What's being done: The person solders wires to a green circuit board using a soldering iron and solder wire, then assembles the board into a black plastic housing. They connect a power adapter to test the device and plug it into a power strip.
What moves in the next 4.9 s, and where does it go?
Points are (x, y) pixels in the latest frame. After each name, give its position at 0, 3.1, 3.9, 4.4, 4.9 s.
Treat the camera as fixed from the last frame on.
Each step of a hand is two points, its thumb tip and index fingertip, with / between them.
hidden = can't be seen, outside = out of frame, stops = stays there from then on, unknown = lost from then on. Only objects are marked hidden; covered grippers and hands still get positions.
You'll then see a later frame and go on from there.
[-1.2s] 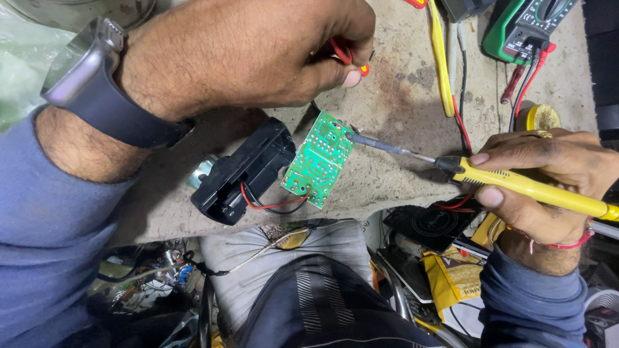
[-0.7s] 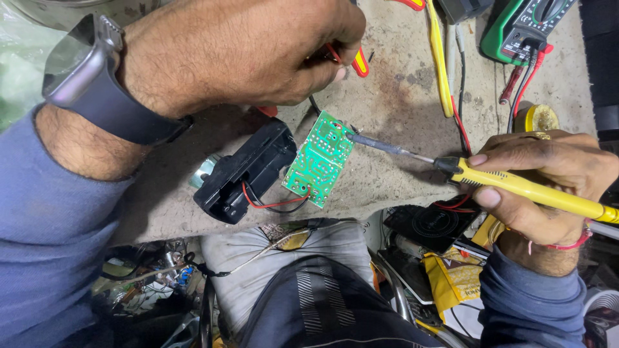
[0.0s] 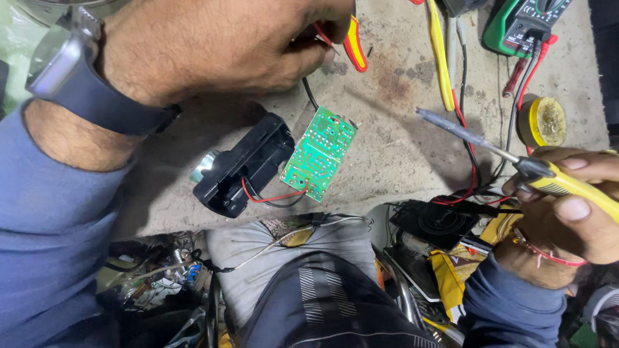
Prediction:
yellow soldering iron: (542, 174) (514, 220) hidden hidden hidden
green circuit board: (318, 154) (318, 154) (223, 144) (255, 85) (247, 114)
black plastic housing half: (243, 164) (243, 164) (166, 112) (178, 93) (168, 98)
red solder wire spool: (322, 34) hidden (581, 86) stops
left hand: (325, 54)/(339, 29) (535, 166)/(563, 151) (109, 143)/(86, 102) (120, 103)/(105, 62) (133, 107)/(109, 66)
right hand: (577, 206)/(573, 178) (468, 208)/(455, 212) (270, 149)/(220, 65) (307, 42)/outside (314, 100)/(299, 42)

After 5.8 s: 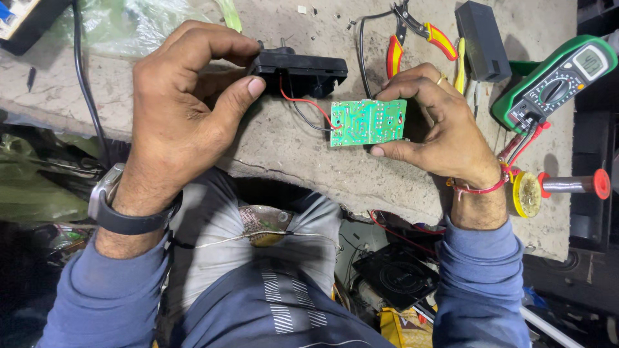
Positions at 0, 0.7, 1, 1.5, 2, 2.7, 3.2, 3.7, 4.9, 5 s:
green circuit board: (368, 123) (358, 135) stops
black plastic housing half: (299, 72) (281, 89) (299, 102) stops
open power adapter with yellow transformer: (29, 17) (29, 17) outside (92, 71) (63, 30) outside outside outside outside outside
green plastic bag: (135, 24) (135, 24) (135, 24) (135, 24) (135, 24) (135, 24) outside outside (128, 10) (128, 10)
small black capacitor: hidden hidden hidden hidden hidden hidden (179, 31) (179, 31) (173, 170) (201, 180)
small white pad: hidden hidden hidden hidden hidden hidden hidden outside (502, 160) (506, 162)
left hand: (258, 77)/(247, 54) (248, 86)/(240, 60) outside (213, 47)/(207, 24) (183, 42)/outside outside (155, 8)/outside outside (184, 185)/(169, 153) (220, 209)/(219, 181)
right hand: (373, 155)/(382, 101) (371, 166)/(370, 104) (417, 122)/(428, 82) (406, 51)/outside (314, 11)/outside (286, 53)/outside outside outside (496, 172)/(497, 161) (496, 174)/(497, 166)

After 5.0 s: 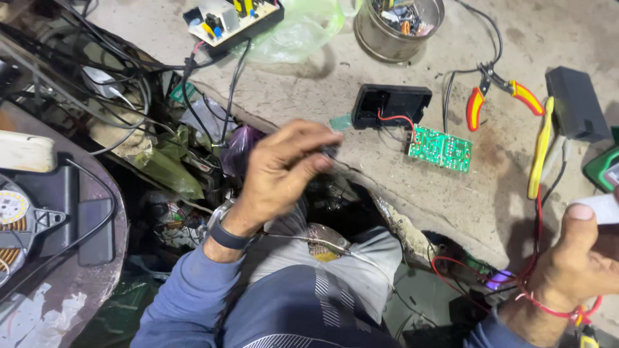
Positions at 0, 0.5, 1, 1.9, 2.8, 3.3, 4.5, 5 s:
green circuit board: (440, 149) (440, 149) (440, 149) (440, 149) (440, 149) hidden (418, 119) (413, 109)
black plastic housing half: (392, 107) (392, 107) (392, 107) (392, 107) (389, 105) (383, 95) (400, 96) (382, 96)
small white pad: (598, 209) outside outside (596, 207) (400, 102) (377, 111) (383, 100) hidden
left hand: (339, 170)/(346, 148) outside/(427, 341) (443, 287)/(437, 270) (395, 157)/(418, 110) (378, 88)/(382, 61) (376, 89)/(383, 59) (381, 109)/(368, 81) (370, 117)/(381, 67)
right hand: (585, 218)/(587, 212) (610, 239)/(595, 248) (600, 244)/(592, 240) (590, 216)/(618, 216) (413, 106)/(398, 88) (389, 109)/(377, 95) (442, 131)/(459, 108) (429, 118)/(439, 105)

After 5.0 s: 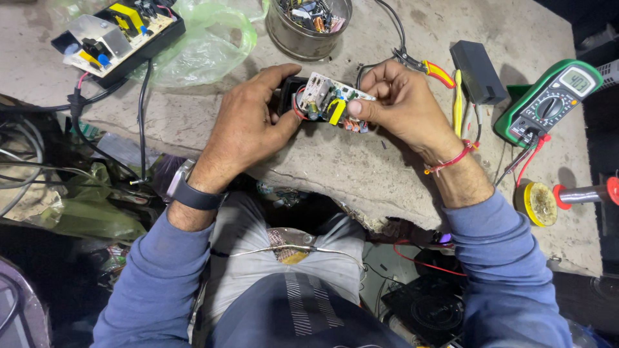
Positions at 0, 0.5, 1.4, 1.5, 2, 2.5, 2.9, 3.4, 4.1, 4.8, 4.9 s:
green circuit board: (336, 102) (328, 107) (321, 106) (320, 104) (317, 101) (313, 95) (314, 89) (320, 102) (317, 96) (310, 99) (311, 101)
black plastic housing half: (302, 97) (303, 101) (301, 103) (298, 99) (295, 98) (294, 98) (289, 96) (297, 102) (299, 96) (292, 99) (294, 100)
left hand: (297, 119)/(294, 66) (302, 131)/(291, 54) (306, 134)/(310, 56) (306, 134)/(301, 60) (305, 132)/(302, 67) (302, 128)/(291, 60) (299, 123)/(290, 64) (285, 117)/(289, 57) (293, 128)/(288, 52) (294, 132)/(283, 59) (295, 132)/(284, 59)
right hand: (353, 108)/(359, 92) (347, 106)/(348, 92) (339, 104)/(342, 87) (339, 103)/(340, 85) (341, 105)/(337, 82) (319, 120)/(323, 72) (326, 112)/(332, 91) (327, 125)/(332, 97) (329, 117)/(332, 90) (324, 124)/(324, 92) (325, 125)/(325, 92)

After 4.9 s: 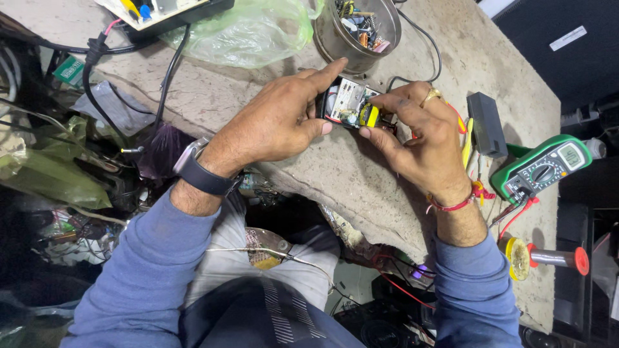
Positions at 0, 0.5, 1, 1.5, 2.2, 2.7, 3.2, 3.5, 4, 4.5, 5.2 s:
green circuit board: (358, 106) (354, 107) (356, 109) (354, 108) (346, 103) (344, 115) (345, 114) (365, 117) (374, 116) (346, 124) (345, 125)
black plastic housing half: (340, 101) (341, 104) (345, 105) (348, 104) (343, 103) (346, 107) (346, 103) (365, 101) (375, 101) (348, 109) (348, 110)
black output cable: (399, 78) (399, 78) (399, 78) (399, 78) (399, 78) (393, 125) (388, 134) (400, 119) (387, 118) (380, 117) (371, 130)
left hand: (330, 133)/(344, 56) (330, 135)/(348, 55) (326, 135)/(352, 60) (348, 137)/(352, 73) (353, 113)/(338, 69) (340, 132)/(340, 95) (343, 134)/(348, 99) (362, 134)/(372, 92) (363, 130)/(382, 87) (343, 144)/(354, 101) (342, 148)/(352, 106)
right hand: (364, 135)/(377, 102) (360, 135)/(372, 104) (358, 131)/(369, 103) (356, 134)/(369, 105) (389, 148)/(409, 101) (394, 136)/(395, 124) (386, 153)/(396, 126) (406, 130)/(418, 121) (405, 122)/(409, 131) (395, 123)/(398, 113) (385, 138)/(379, 125)

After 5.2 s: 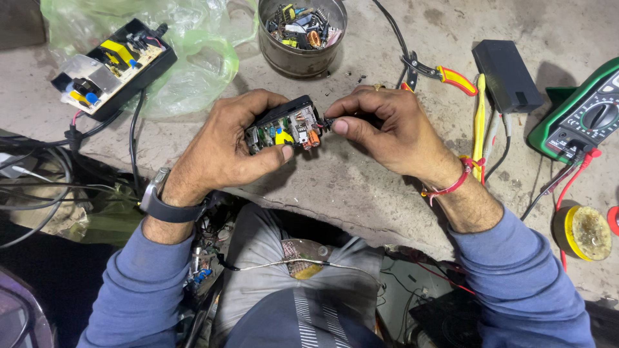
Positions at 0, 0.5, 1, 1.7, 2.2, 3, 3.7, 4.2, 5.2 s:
green circuit board: (283, 131) (287, 134) (289, 156) (279, 157) (278, 140) (276, 141) (277, 140) (273, 136) (290, 138)
black plastic housing half: (280, 116) (284, 117) (299, 132) (293, 132) (274, 126) (274, 125) (275, 125) (271, 121) (290, 122)
black output cable: (331, 123) (330, 127) (335, 131) (328, 130) (330, 131) (317, 134) (310, 127) (325, 127) (422, 72)
left hand: (284, 156)/(288, 109) (286, 155)/(290, 111) (292, 153)/(290, 117) (285, 157)/(286, 119) (281, 164)/(283, 119) (281, 162)/(283, 122) (282, 158)/(286, 122) (278, 153)/(283, 122) (305, 148)/(294, 113)
right hand: (336, 128)/(331, 116) (331, 130)/(325, 117) (332, 138)/(327, 120) (333, 136)/(331, 121) (331, 141)/(329, 126) (324, 139)/(320, 127) (317, 136)/(319, 128) (315, 138)/(319, 113) (322, 114)/(334, 109)

